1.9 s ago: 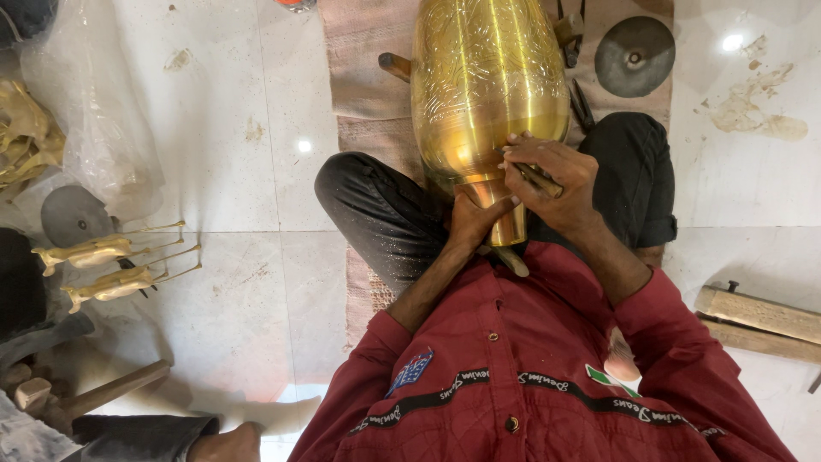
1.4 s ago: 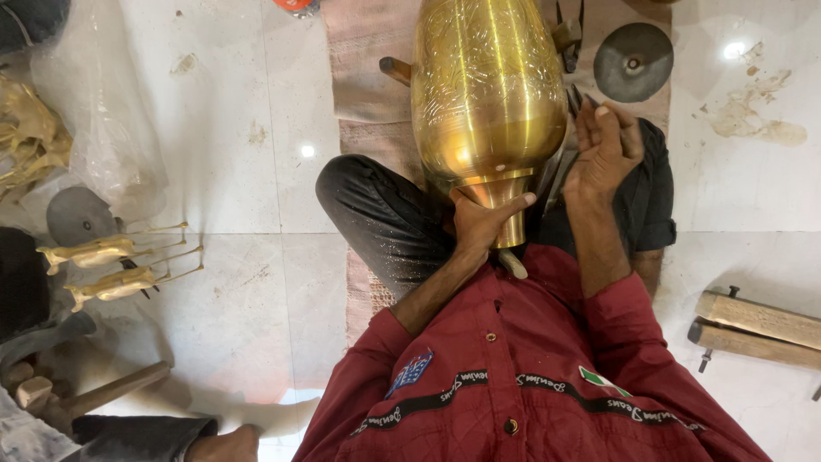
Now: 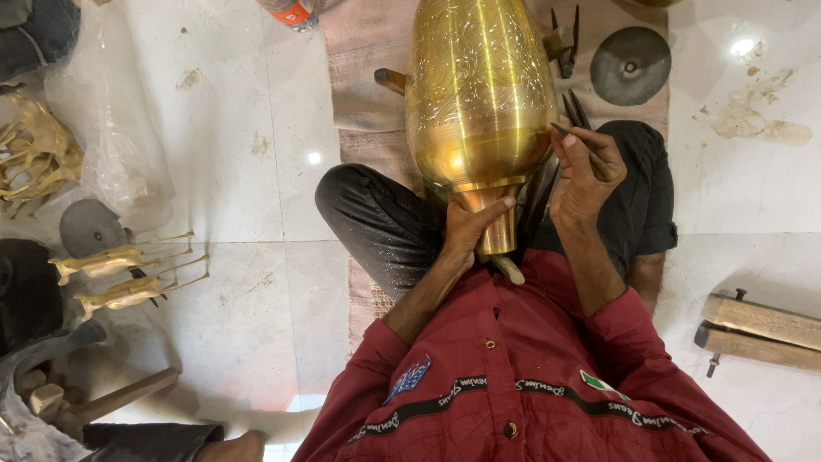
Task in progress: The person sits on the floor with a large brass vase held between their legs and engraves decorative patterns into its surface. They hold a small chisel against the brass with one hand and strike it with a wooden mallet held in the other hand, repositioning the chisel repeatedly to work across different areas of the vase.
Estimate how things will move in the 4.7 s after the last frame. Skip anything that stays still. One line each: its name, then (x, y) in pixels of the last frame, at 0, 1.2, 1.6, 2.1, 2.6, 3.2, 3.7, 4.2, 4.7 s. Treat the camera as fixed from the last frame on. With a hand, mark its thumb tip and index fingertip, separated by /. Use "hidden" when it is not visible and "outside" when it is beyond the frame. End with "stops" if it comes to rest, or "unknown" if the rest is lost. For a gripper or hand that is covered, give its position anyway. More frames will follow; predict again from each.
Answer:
small engraving chisel: (580, 145) (528, 157) (524, 152) (523, 152) (527, 170) (527, 183) (550, 168) (552, 161) (553, 156)
left hand: (510, 204)/(495, 185) (502, 205)/(500, 191) (503, 206)/(502, 197) (503, 206)/(503, 197) (502, 206)/(500, 194) (500, 203)/(498, 190) (513, 199)/(476, 186) (495, 205)/(494, 186) (490, 206)/(492, 185)
right hand: (572, 138)/(575, 134) (504, 148)/(506, 132) (500, 144)/(502, 130) (501, 145)/(503, 131) (502, 162)/(504, 146) (503, 175)/(506, 164) (525, 159)/(526, 149) (528, 151)/(530, 140) (527, 145)/(528, 133)

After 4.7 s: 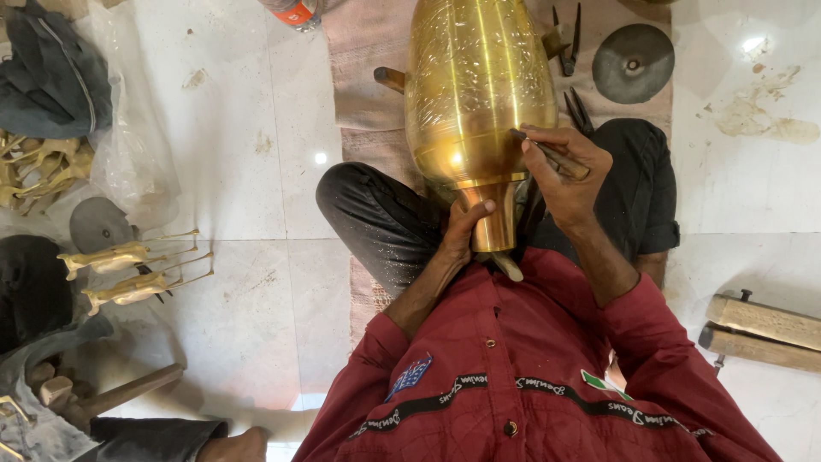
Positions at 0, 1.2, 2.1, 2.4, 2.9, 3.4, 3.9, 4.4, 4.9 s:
small engraving chisel: (553, 154) (526, 145) (528, 162) (529, 174) (530, 182) (572, 161) (570, 152) (558, 152) (551, 154)
left hand: (491, 205)/(494, 184) (491, 206)/(504, 188) (490, 204)/(504, 186) (489, 203)/(504, 186) (488, 202)/(502, 187) (514, 201)/(474, 189) (490, 207)/(493, 190) (491, 207)/(498, 187) (492, 205)/(504, 186)
right hand: (527, 143)/(528, 130) (502, 139)/(504, 124) (505, 155)/(506, 141) (506, 165)/(509, 154) (505, 172)/(507, 163) (554, 146)/(557, 138) (549, 140)/(554, 132) (535, 142)/(538, 132) (527, 144)/(528, 131)

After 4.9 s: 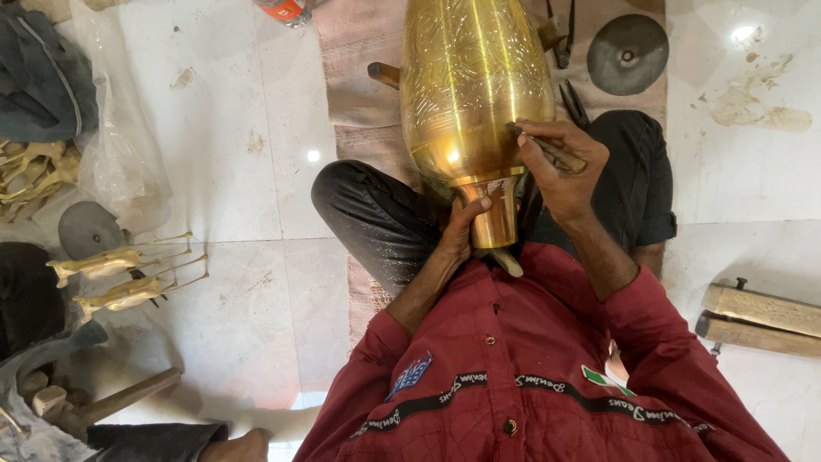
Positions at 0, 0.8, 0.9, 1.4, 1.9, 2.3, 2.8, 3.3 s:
small engraving chisel: (548, 148) (532, 145) (531, 144) (522, 140) (520, 139) (517, 138) (516, 141) (520, 157)
right hand: (523, 139)/(525, 126) (510, 138)/(511, 125) (509, 136)/(510, 122) (499, 135)/(500, 118) (497, 132)/(498, 118) (495, 134)/(496, 120) (494, 138)/(496, 123) (498, 151)/(499, 137)

